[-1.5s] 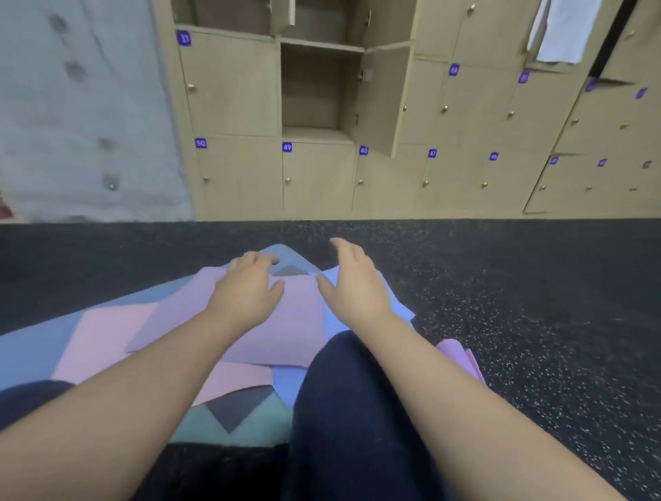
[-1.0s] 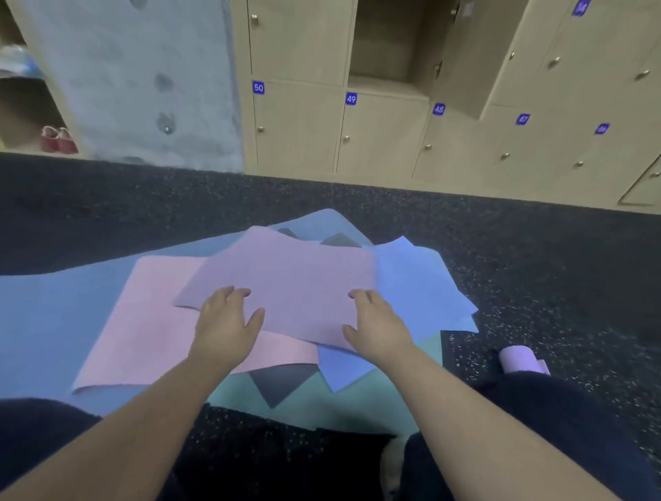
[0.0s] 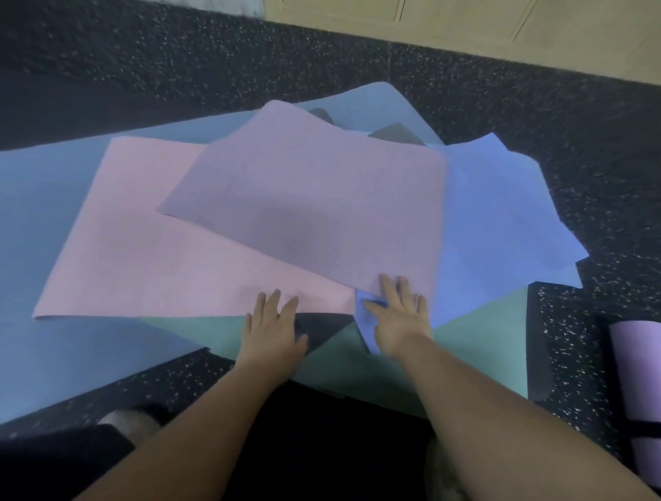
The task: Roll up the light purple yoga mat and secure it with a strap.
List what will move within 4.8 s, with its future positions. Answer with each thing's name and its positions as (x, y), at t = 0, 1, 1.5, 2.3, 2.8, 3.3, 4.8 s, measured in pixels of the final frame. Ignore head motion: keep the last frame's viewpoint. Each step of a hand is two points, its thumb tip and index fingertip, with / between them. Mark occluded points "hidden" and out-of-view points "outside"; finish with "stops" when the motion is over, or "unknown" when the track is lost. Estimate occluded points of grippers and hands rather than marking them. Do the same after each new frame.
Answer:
light purple yoga mat: (318, 199) (219, 115) (193, 129) (275, 208) (285, 230) (289, 197) (303, 228)
left hand: (304, 328)/(294, 289) (308, 304)/(294, 247) (188, 247)/(226, 213) (213, 334)/(259, 305) (195, 349)/(207, 340) (253, 288)/(277, 270) (270, 360)/(263, 340)
right hand: (381, 327)/(365, 293) (308, 238)/(275, 142) (329, 179)/(320, 37) (301, 307)/(300, 311) (365, 333)/(374, 311) (384, 340)/(404, 271) (348, 354)/(340, 333)

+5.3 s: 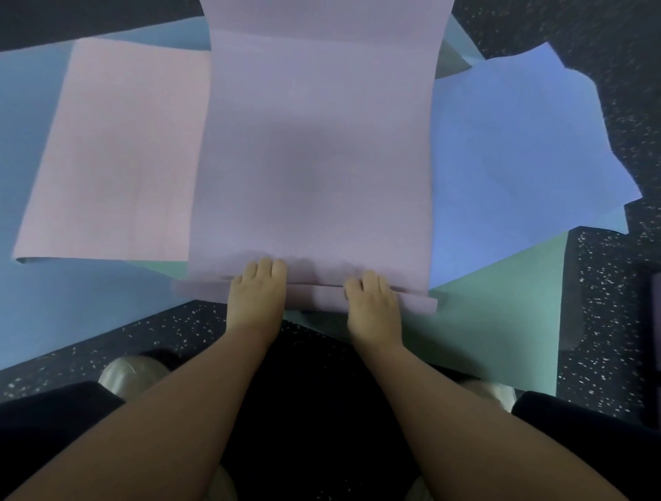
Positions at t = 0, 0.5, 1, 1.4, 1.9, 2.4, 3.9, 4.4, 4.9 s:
light purple yoga mat: (315, 165) (315, 164) (310, 164) (309, 160) (312, 158) (311, 149) (311, 133) (310, 125) (318, 178)
left hand: (254, 312)/(269, 286) (268, 309)/(275, 281) (282, 272)/(265, 276) (282, 262)/(261, 256) (294, 297)/(272, 271) (294, 263)/(275, 253) (316, 226)/(311, 187) (307, 213)/(319, 170) (280, 276)/(318, 227)
right hand: (362, 305)/(354, 305) (339, 330)/(354, 303) (346, 278)/(368, 279) (345, 264)/(368, 272) (340, 253)/(363, 240) (336, 268)/(351, 250) (323, 237)/(344, 209) (339, 210)/(340, 176) (345, 267)/(354, 246)

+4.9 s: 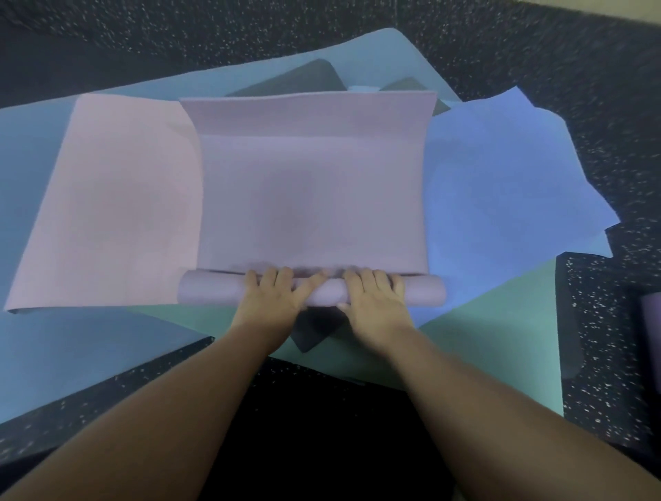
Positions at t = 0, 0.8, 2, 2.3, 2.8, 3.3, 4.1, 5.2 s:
light purple yoga mat: (313, 217) (316, 265) (315, 248) (315, 244) (316, 233) (318, 224) (316, 211) (320, 337)
left hand: (278, 315)/(314, 265) (310, 371)/(317, 316) (336, 319)/(322, 260) (324, 296)/(315, 272) (304, 313)/(308, 253) (322, 283)/(317, 222) (313, 248)/(320, 202) (299, 375)/(316, 334)
right hand: (343, 303)/(351, 281) (343, 334)/(346, 302) (336, 363)/(356, 302) (327, 323)/(350, 267) (335, 290)/(340, 235) (328, 267)/(343, 233) (327, 254)/(335, 206) (346, 362)/(336, 317)

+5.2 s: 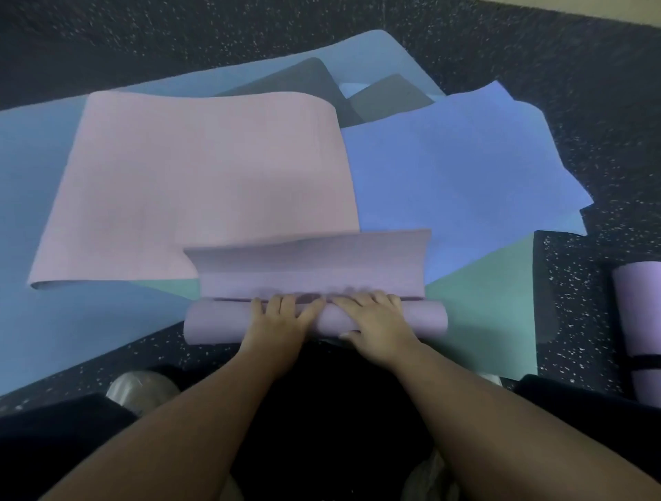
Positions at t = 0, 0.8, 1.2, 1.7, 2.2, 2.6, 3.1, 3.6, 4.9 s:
light purple yoga mat: (315, 305) (313, 304) (312, 298) (312, 277) (311, 259) (312, 263) (333, 286) (381, 308) (385, 323)
left hand: (297, 338)/(311, 303) (329, 329)/(310, 272) (331, 297)/(303, 258) (323, 294)/(299, 255) (318, 280)/(306, 219) (305, 298)/(287, 253) (271, 308)/(255, 252) (311, 335)/(292, 284) (260, 357)/(262, 328)
right hand: (338, 326)/(329, 287) (351, 355)/(349, 308) (331, 339)/(349, 288) (324, 301)/(338, 231) (314, 280)/(327, 212) (316, 283)/(325, 224) (349, 297)/(333, 256) (333, 326)/(324, 271) (349, 359)/(354, 290)

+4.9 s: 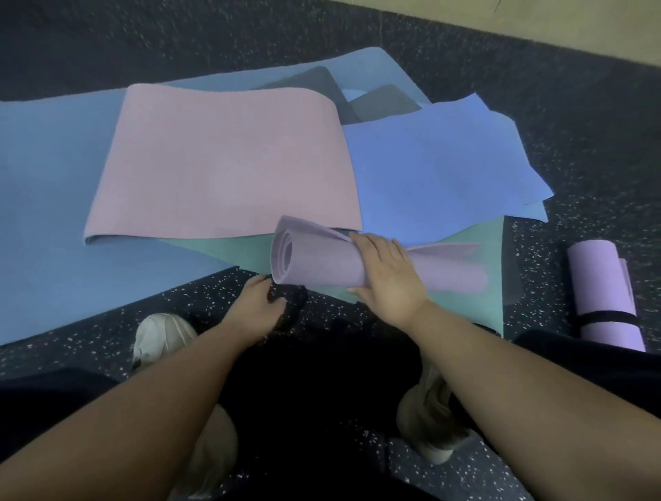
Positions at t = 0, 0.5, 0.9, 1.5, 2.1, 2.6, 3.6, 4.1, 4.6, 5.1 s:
light purple yoga mat: (380, 263) (287, 250) (251, 284) (306, 288) (308, 294) (319, 299) (404, 179) (375, 240) (389, 224) (411, 216)
black elastic strap: (290, 304) (210, 295) hidden hidden (316, 130) (342, 142) (252, 40) (291, 48) (307, 167) (318, 155)
left hand: (280, 294)/(279, 275) (237, 264)/(242, 191) (233, 264)/(182, 192) (338, 252)/(305, 183) (321, 123)/(309, 171) (348, 150)/(340, 132) (217, 34)/outside (323, 135)/outside unknown
right hand: (351, 294)/(356, 237) (290, 273)/(305, 206) (228, 315)/(256, 229) (286, 268)/(328, 155) (271, 277)/(346, 143) (292, 289)/(328, 196) (334, 147)/(374, 1) (292, 208)/(318, 84) (282, 274)/(282, 128) (275, 275)/(265, 116)

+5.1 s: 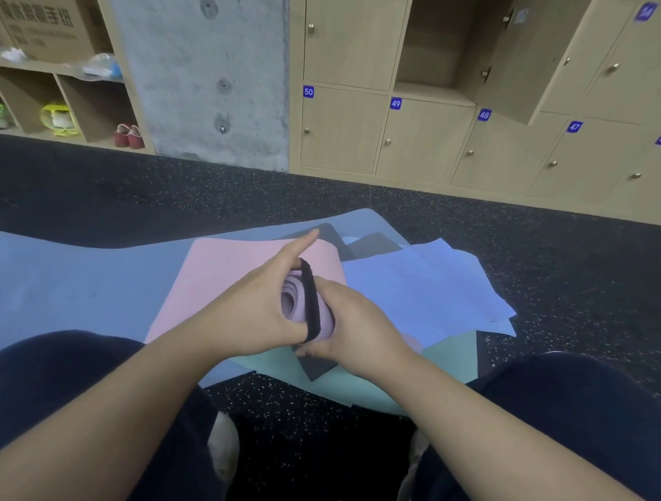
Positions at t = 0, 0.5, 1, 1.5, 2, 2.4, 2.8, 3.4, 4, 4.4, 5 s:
light purple yoga mat: (349, 322) (318, 344) (304, 351) (299, 349) (304, 348) (302, 344) (303, 343) (305, 330) (325, 296) (369, 228) (548, 243)
black elastic strap: (310, 301) (318, 291) (306, 285) (301, 320) (303, 318) (303, 317) (303, 332) (305, 340) (328, 299) (375, 233) (557, 229)
left hand: (319, 324)/(319, 228) (331, 304)/(312, 250) (318, 296)/(306, 253) (309, 327)/(304, 284) (306, 324)/(283, 313) (289, 315)/(279, 316) (288, 324)/(279, 330) (292, 329)/(289, 334) (318, 303)/(313, 301) (360, 235)/(357, 230) (533, 227)/(513, 231)
right hand: (291, 352)/(292, 280) (298, 309)/(337, 257) (335, 287)/(327, 256) (328, 310)/(321, 296) (325, 311)/(328, 305) (319, 316)/(326, 317) (317, 323)/(323, 324) (324, 334)/(328, 337) (320, 318)/(352, 281) (352, 262)/(392, 212) (513, 277)/(571, 209)

